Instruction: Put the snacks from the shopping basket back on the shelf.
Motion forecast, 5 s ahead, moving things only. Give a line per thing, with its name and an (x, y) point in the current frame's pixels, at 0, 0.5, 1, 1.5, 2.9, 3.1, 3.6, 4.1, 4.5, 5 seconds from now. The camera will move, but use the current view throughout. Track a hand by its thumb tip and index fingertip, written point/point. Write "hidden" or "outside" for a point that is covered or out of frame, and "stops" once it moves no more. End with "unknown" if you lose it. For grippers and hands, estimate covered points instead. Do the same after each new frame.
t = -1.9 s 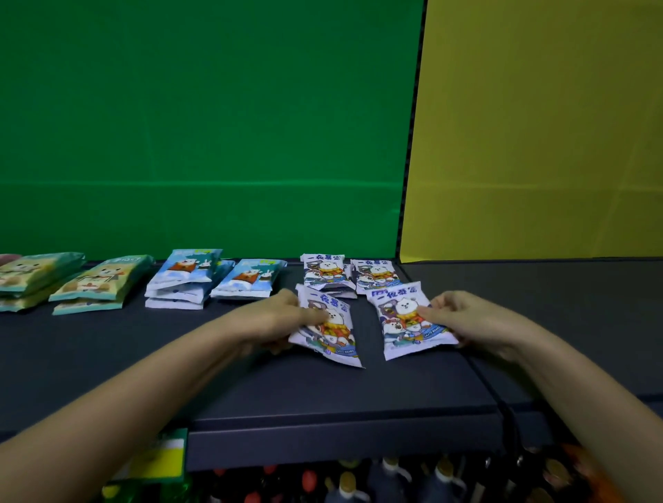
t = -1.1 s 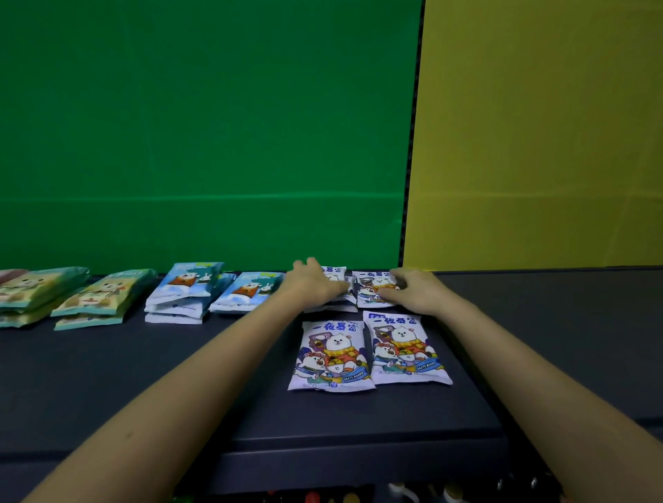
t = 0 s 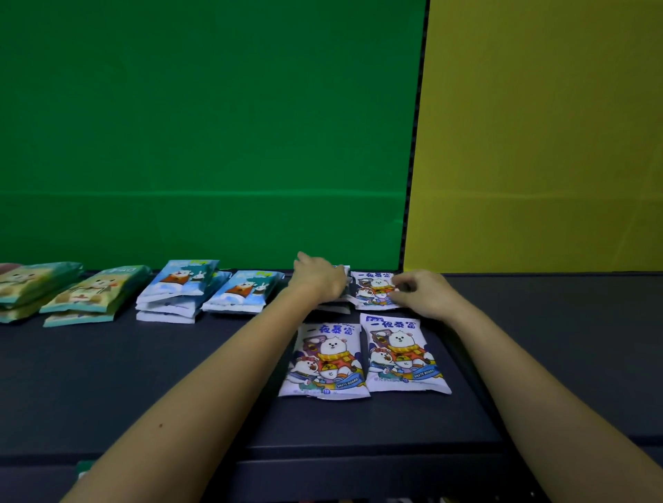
blue bear snack packet: (180, 279) (180, 279) (176, 272) (128, 281) (166, 367) (166, 367) (121, 367) (132, 371) stops
blue bear snack packet: (243, 290) (243, 290) (247, 290) (251, 282) (250, 365) (250, 365) (207, 364) (214, 343) stops
green and yellow teddy snack packet: (31, 280) (31, 280) (31, 280) (31, 280) (31, 280) (31, 280) (31, 280) (31, 280) (31, 280) (17, 286)
left hand: (339, 263)/(311, 258) (207, 268)/(167, 269) (205, 283)/(178, 273) (135, 274)/(135, 293) (196, 300)/(179, 297) (183, 294)/(171, 292) (70, 404)/(138, 326) outside/(23, 322) outside (28, 275)/outside
right hand: (386, 291)/(389, 275) (249, 269)/(278, 284) (219, 287)/(258, 291) (237, 270)/(245, 289) (221, 300)/(246, 304) (217, 297)/(246, 293) (173, 384)/(196, 328) (121, 301)/(131, 295) (60, 271)/(106, 256) (58, 287)/(126, 279)

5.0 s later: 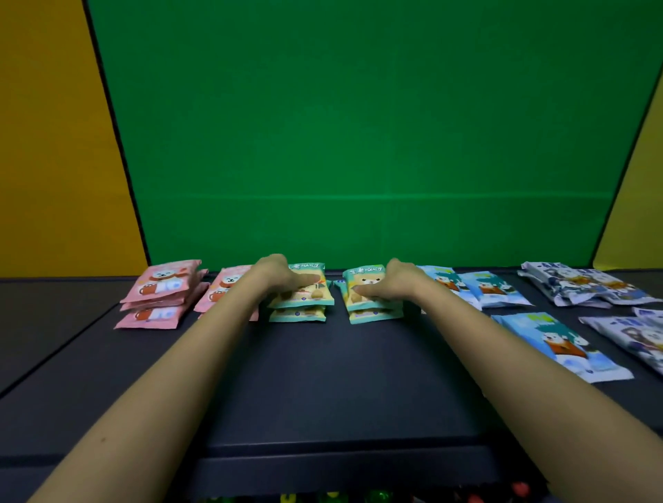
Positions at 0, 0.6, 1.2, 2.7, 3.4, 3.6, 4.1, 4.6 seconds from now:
green and yellow teddy snack packet: (302, 285) (306, 276) (302, 371) stops
green and yellow teddy snack packet: (368, 287) (386, 274) (395, 363) stops
pink polar bear snack packet: (163, 281) (163, 281) (163, 281) (163, 281) (163, 281) (163, 281) (163, 281) (179, 277)
left hand: (319, 275)/(286, 288) (304, 255)/(288, 258) (311, 345)/(288, 326) (314, 286)/(299, 290) (253, 246)/(254, 243) (166, 252)/(159, 256) (196, 263)/(159, 264) (195, 267)/(163, 259)
right hand: (353, 285)/(386, 278) (381, 264)/(398, 279) (383, 348)/(427, 365) (363, 303)/(369, 286) (343, 262)/(338, 260) (284, 261)/(288, 262) (200, 280)/(245, 277) (212, 282)/(225, 294)

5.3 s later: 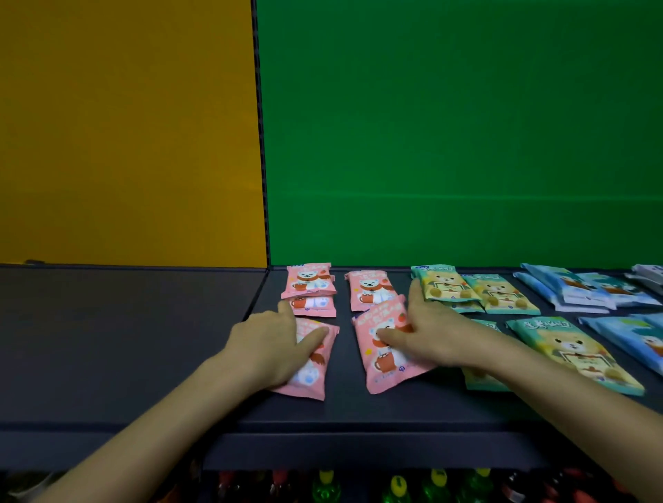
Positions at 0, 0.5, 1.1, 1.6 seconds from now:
pink polar bear snack packet: (391, 344) (395, 355) stops
left hand: (326, 320)/(288, 293) (328, 317)/(283, 322) (301, 270)/(307, 274) (307, 284)/(301, 268)
right hand: (374, 327)/(403, 276) (376, 318)/(393, 318) (325, 274)/(330, 283) (328, 278)/(335, 285)

